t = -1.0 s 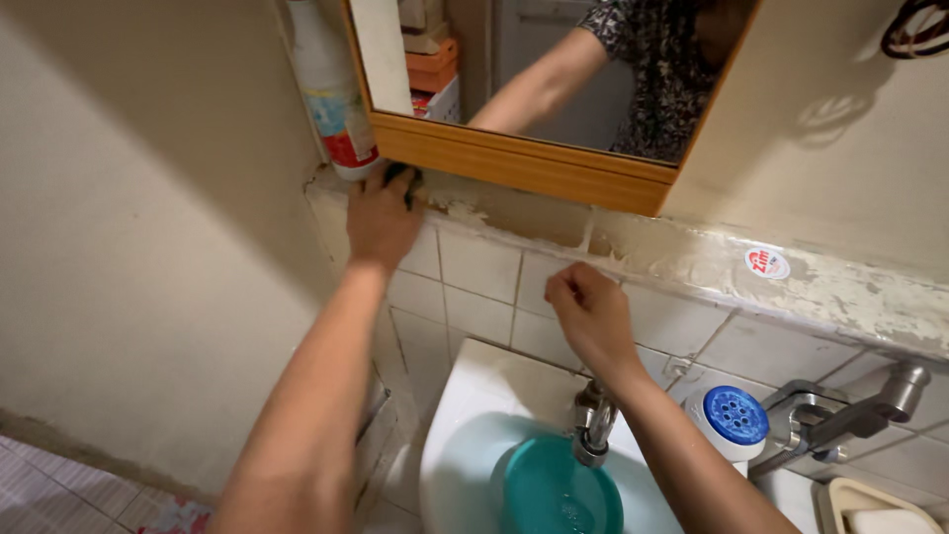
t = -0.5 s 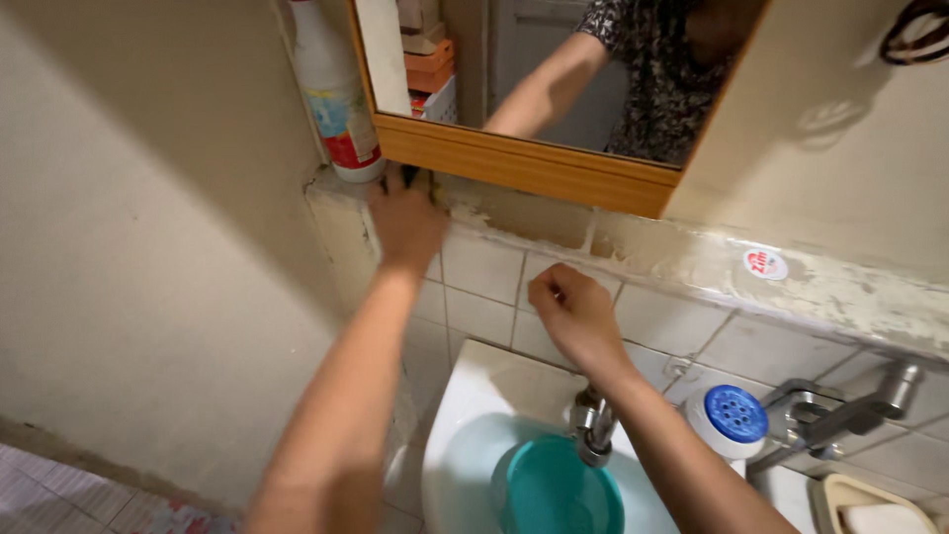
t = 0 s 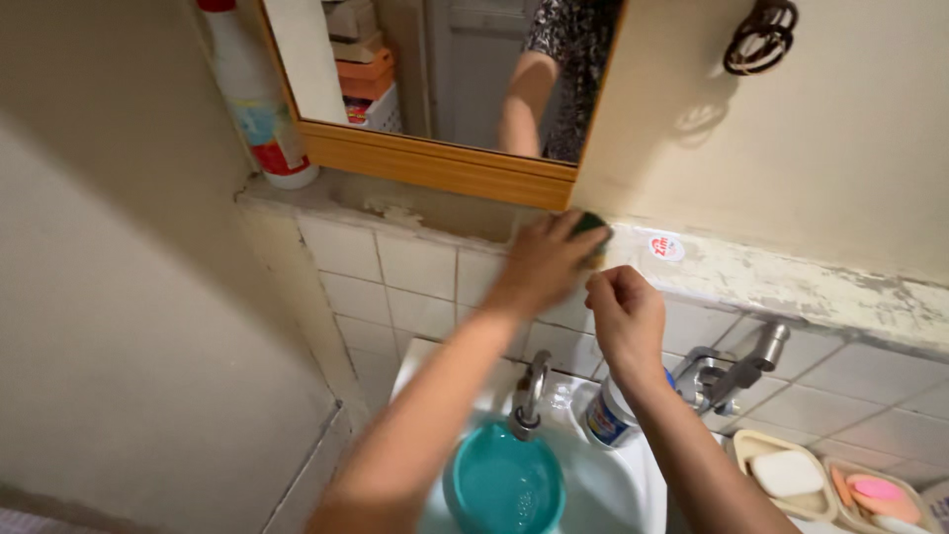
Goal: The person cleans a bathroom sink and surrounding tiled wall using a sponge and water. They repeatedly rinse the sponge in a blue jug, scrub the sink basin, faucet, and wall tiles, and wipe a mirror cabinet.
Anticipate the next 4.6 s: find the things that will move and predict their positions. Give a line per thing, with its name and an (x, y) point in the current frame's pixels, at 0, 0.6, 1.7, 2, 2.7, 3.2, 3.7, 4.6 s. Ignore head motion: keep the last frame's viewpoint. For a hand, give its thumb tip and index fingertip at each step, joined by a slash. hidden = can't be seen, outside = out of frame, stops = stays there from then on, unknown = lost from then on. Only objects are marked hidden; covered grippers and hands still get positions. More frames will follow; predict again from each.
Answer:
yellow and green sponge: (590, 234) (542, 247) (377, 289) (342, 224) (335, 261) (413, 329) (542, 494) (410, 253)
left hand: (586, 261)/(600, 228) (535, 280)/(555, 258) (400, 273)/(377, 267) (373, 228)/(344, 219) (353, 266)/(328, 268) (415, 318)/(415, 314) (536, 487)/(541, 468) (429, 269)/(393, 248)
right hand: (596, 278)/(591, 286) (584, 293)/(579, 302) (573, 297)/(567, 306) (573, 296)/(566, 306) (569, 310)/(561, 316) (555, 335)/(548, 346) (586, 377)/(578, 387) (570, 354)/(561, 365)

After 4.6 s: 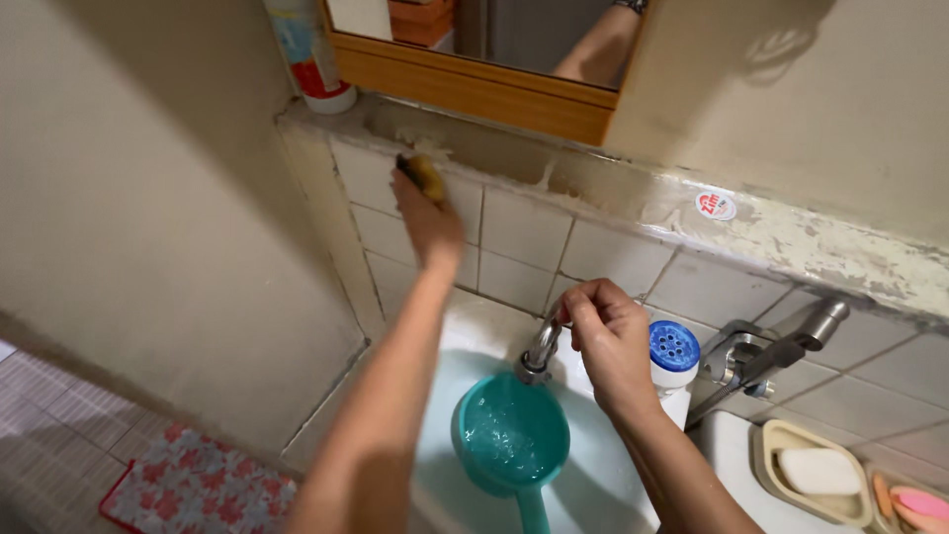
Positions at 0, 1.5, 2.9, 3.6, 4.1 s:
yellow and green sponge: (421, 177) (444, 263) (529, 376) (515, 395) (516, 326)
teal plastic jug with handle: (512, 433) (512, 433) (512, 433) (512, 433) (530, 445)
left hand: (440, 197)/(404, 170) (459, 260)/(428, 262) (526, 386)/(526, 369) (519, 387)/(517, 380) (514, 354)/(533, 326)
right hand: (574, 297)/(563, 307) (559, 288)/(552, 294) (579, 378)/(573, 401) (604, 407)/(595, 424) outside/(551, 479)

